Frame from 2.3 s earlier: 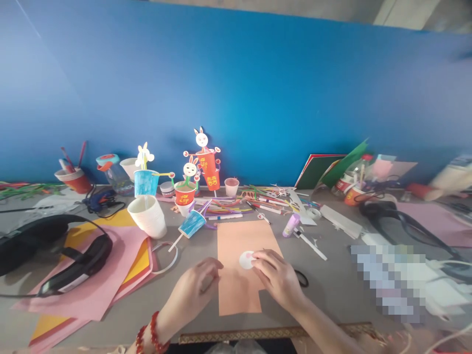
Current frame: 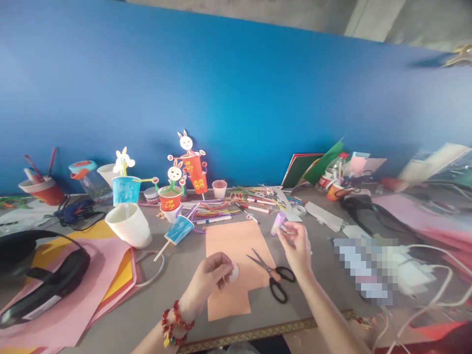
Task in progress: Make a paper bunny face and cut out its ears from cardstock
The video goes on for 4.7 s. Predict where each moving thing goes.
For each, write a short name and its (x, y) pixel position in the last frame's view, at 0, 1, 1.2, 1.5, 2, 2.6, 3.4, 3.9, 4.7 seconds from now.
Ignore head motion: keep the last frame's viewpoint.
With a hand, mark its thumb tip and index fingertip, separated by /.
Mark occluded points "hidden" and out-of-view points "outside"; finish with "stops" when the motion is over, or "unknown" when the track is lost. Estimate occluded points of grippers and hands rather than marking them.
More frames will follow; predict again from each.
glue stick: (278, 224) (229, 259) (241, 259) (241, 256) (251, 253) (251, 263) (251, 260) stops
purple glue cap: (282, 216) (218, 252) (203, 240) (200, 240) hidden hidden (197, 253) stops
left hand: (234, 264)/(230, 272) (215, 218)/(213, 227) (204, 216)/(201, 224) (206, 239)/(202, 247) (205, 241)/(205, 246) (224, 250)/(226, 256) (226, 258)/(234, 256) (226, 259)/(234, 253) (228, 255)/(234, 253)
right hand: (275, 231)/(281, 226) (231, 268)/(233, 269) (240, 265)/(240, 265) (241, 256)/(234, 254) (246, 255)/(246, 249) (244, 265)/(245, 259) (246, 263)/(246, 258) (245, 261)/(246, 257) (244, 259)/(243, 256)

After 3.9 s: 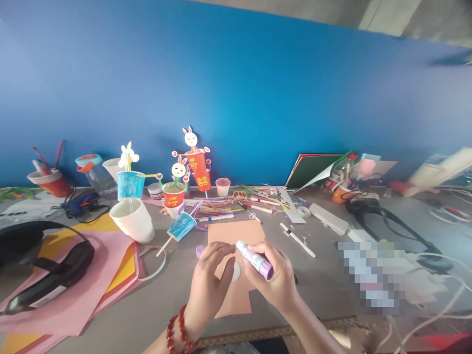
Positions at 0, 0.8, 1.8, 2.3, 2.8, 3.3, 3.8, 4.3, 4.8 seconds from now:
white paper circle: (235, 271) (235, 271) (235, 271) (235, 271) (235, 271) (321, 241) (283, 258) (227, 286) (230, 286)
glue stick: (254, 260) (253, 259) (251, 258) (287, 239) (284, 225) stops
small pink paper oval: (235, 247) (235, 247) (235, 249) (234, 254) (235, 254) (213, 243) (205, 244) (222, 272) (224, 273)
left hand: (230, 257)/(238, 253) (231, 254)/(238, 252) (229, 249)/(233, 255) (230, 250)/(231, 260) (231, 251)/(232, 261) (211, 243)/(212, 247) (204, 246)/(206, 249) (218, 272)/(223, 278) (220, 272)/(224, 280)
right hand: (249, 261)/(249, 257) (247, 258)/(247, 256) (249, 255)/(246, 254) (285, 243)/(283, 236) (280, 232)/(283, 227) (319, 243)/(318, 242) (289, 250)/(287, 252) (231, 271)/(228, 276) (233, 271)/(229, 271)

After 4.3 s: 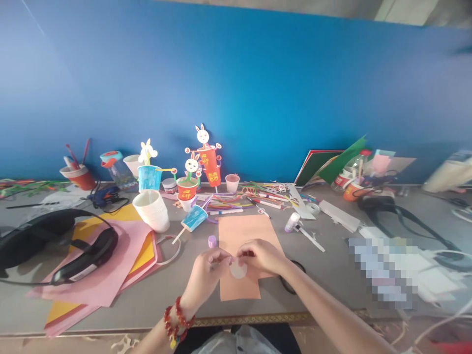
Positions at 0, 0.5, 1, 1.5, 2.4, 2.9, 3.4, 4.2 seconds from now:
small pink paper oval: (232, 259) (234, 260) (234, 260) (236, 262) (238, 265) hidden hidden (250, 267)
left hand: (229, 258)/(234, 264) (231, 259)/(234, 266) (231, 259)/(234, 267) (231, 261)/(233, 270) (233, 263)/(234, 273) (237, 267)/(241, 275) (236, 264)/(241, 276) (238, 299)/(251, 283)
right hand: (240, 259)/(238, 264) (242, 259)/(238, 260) (248, 269)/(242, 264) (248, 279)/(241, 268) (250, 273)/(242, 264) (245, 269)/(244, 272) (248, 270)/(247, 273) (251, 269)/(255, 268)

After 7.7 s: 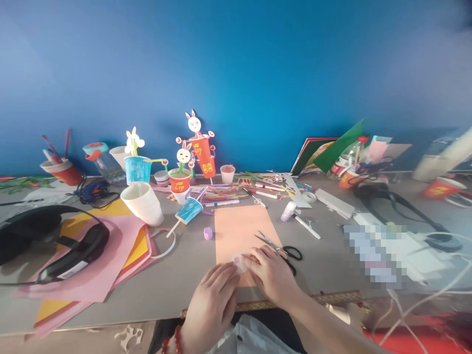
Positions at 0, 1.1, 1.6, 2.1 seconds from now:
white marker with black cap: hidden (252, 193) (251, 193) (258, 221)
left hand: (230, 292)/(245, 281) (233, 285)/(246, 275) (240, 279)/(237, 285) (232, 271)/(236, 273)
right hand: (252, 267)/(239, 257) (296, 231)/(287, 229) (251, 198)/(250, 195) (260, 217)/(250, 217)

